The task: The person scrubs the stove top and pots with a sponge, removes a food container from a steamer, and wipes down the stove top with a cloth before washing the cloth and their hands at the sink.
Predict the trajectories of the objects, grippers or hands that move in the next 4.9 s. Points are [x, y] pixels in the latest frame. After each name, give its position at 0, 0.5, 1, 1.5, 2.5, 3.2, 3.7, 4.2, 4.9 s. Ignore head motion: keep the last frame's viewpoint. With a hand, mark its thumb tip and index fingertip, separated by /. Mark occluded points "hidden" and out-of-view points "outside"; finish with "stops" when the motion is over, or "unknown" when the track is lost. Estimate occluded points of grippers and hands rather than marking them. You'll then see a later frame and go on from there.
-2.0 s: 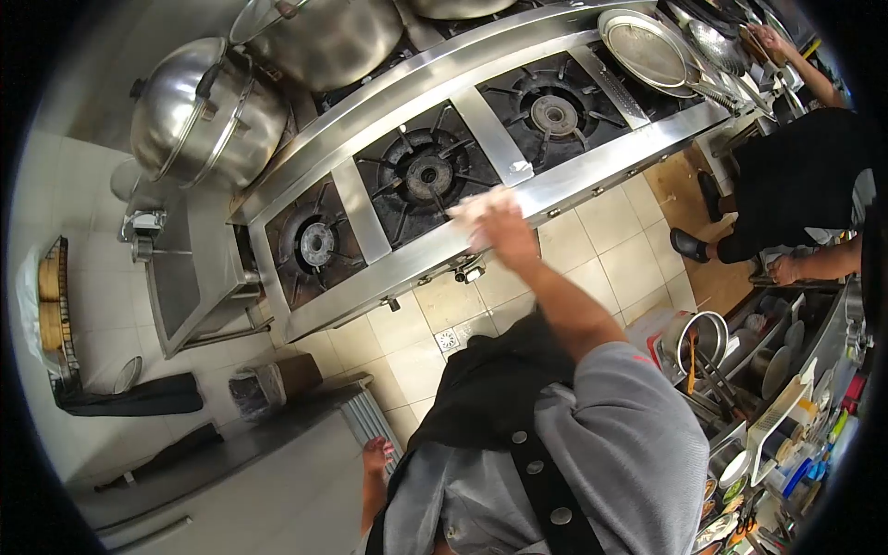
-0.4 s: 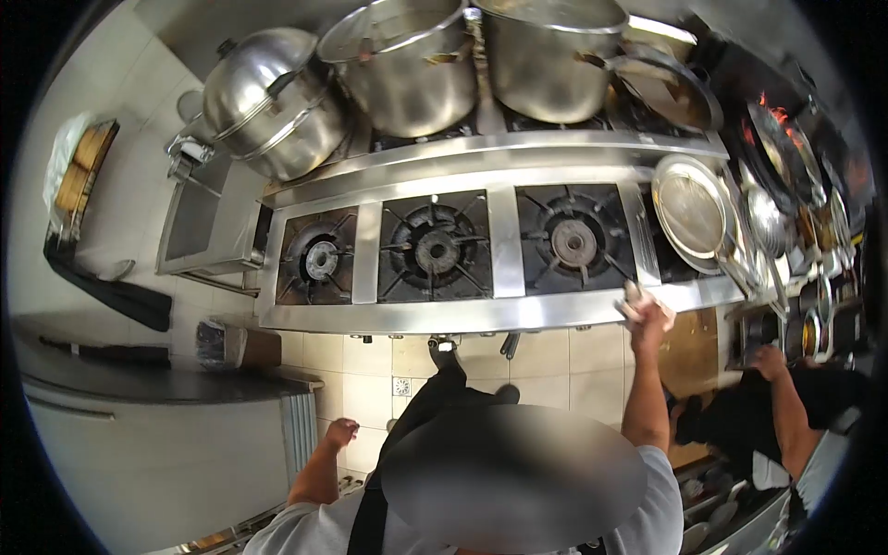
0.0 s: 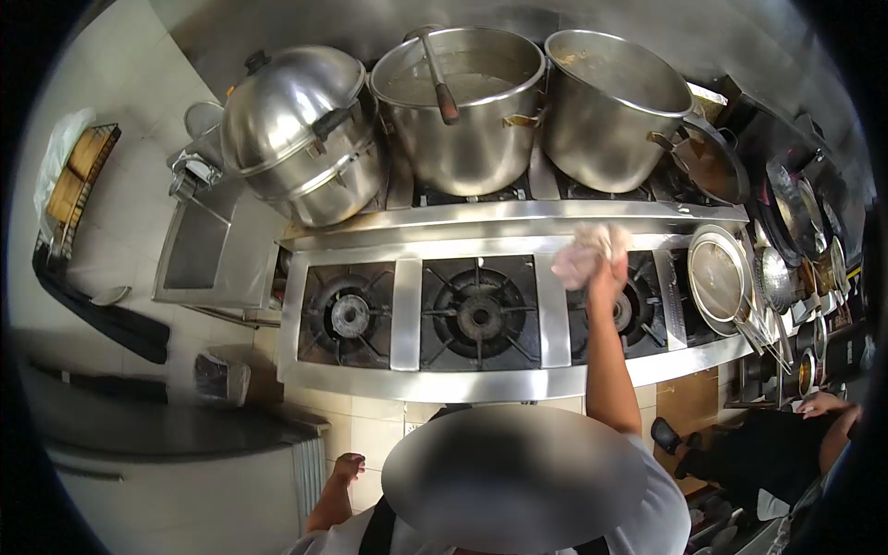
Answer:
pale pink cleaning cloth: [588, 255] [469, 160] [501, 162] [610, 131] [584, 157] [679, 206] [669, 191] [671, 190] [594, 206]
left hand: [360, 460]/[363, 459] [338, 467]/[342, 469] [326, 422]/[329, 423] [341, 418]/[342, 419] [374, 431]/[374, 426] [388, 421]/[387, 421] [407, 439]/[405, 440] [417, 429]/[416, 430] [408, 442]/[410, 445]
right hand: [603, 254]/[613, 239] [435, 171]/[441, 162] [489, 180]/[497, 168] [586, 151]/[594, 134] [584, 178]/[584, 169] [675, 214]/[679, 205] [653, 189]/[649, 170] [654, 188]/[650, 173] [588, 216]/[599, 203]

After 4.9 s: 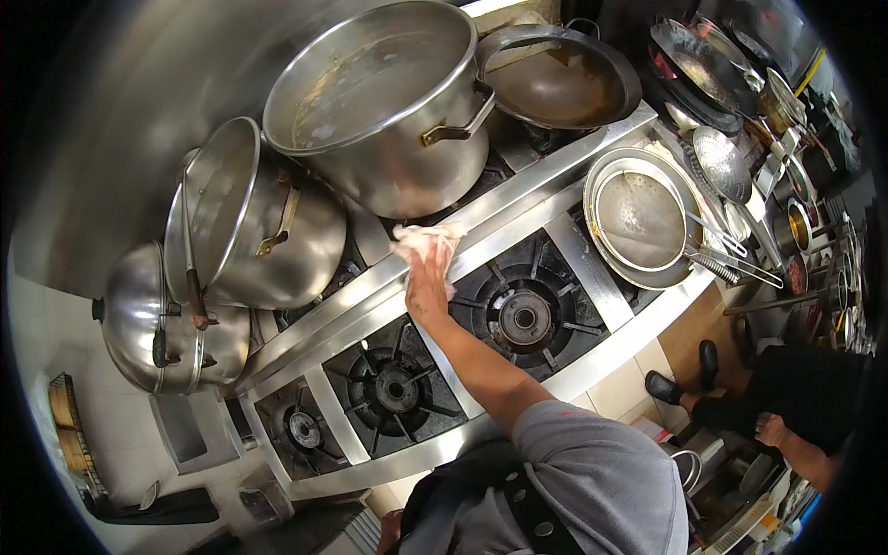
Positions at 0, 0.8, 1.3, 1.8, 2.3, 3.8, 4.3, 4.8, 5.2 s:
pale pink cleaning cloth: [426, 244] [331, 342] [397, 315] [534, 217] [530, 217] [453, 452] [590, 386] [381, 483] [276, 515]
left hand: [402, 510]/[407, 511] [366, 508]/[370, 510] [360, 518]/[364, 516] [394, 527]/[398, 528] [391, 513]/[392, 511] outside outside outside outside
right hand: [425, 261]/[431, 236] [336, 326]/[346, 320] [377, 334]/[385, 314] [521, 228]/[530, 218] [519, 233]/[523, 217] [460, 472]/[447, 460] [582, 397]/[573, 380] [379, 490]/[364, 481] [274, 513]/[268, 505]

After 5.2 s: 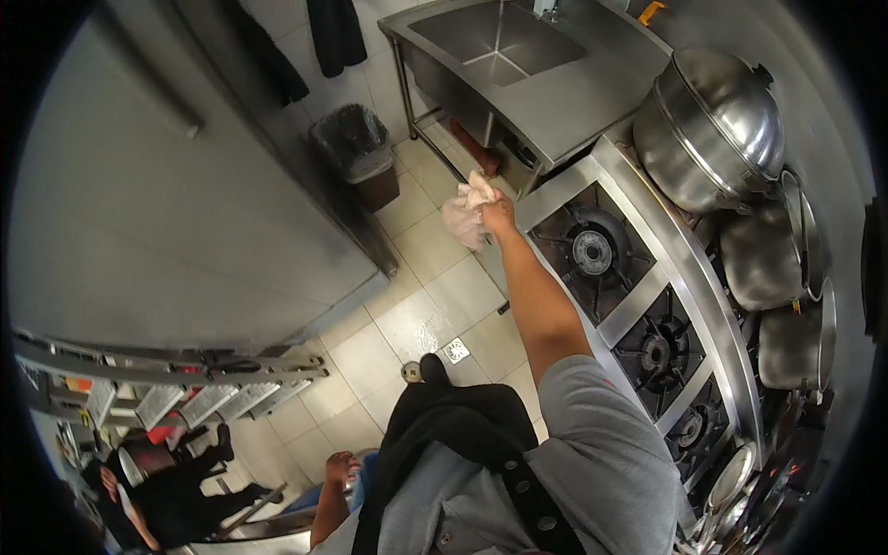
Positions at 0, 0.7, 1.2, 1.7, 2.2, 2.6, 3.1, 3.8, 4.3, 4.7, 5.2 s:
pale pink cleaning cloth: [469, 208] [491, 183] [537, 127] [553, 92] [478, 70] [406, 12] outside [538, 47] [530, 42] [535, 28] [557, 12]
left hand: [349, 455]/[351, 455] [488, 204]/[482, 175] [541, 138]/[540, 128] [562, 108]/[565, 94] [478, 77]/[476, 71] [412, 17]/[409, 13] [494, 1]/outside [543, 19]/[544, 23] outside outside [543, 17]/[551, 25]
right hand: [480, 209]/[485, 196] [499, 197]/[500, 182] [610, 243]/[611, 244] [611, 208]/[615, 216] [620, 192]/[622, 197] [595, 134]/[595, 141] [561, 64]/[565, 66] [540, 52]/[543, 56] [541, 33]/[541, 40] [541, 14]/[542, 17] [535, 9]/[540, 10]

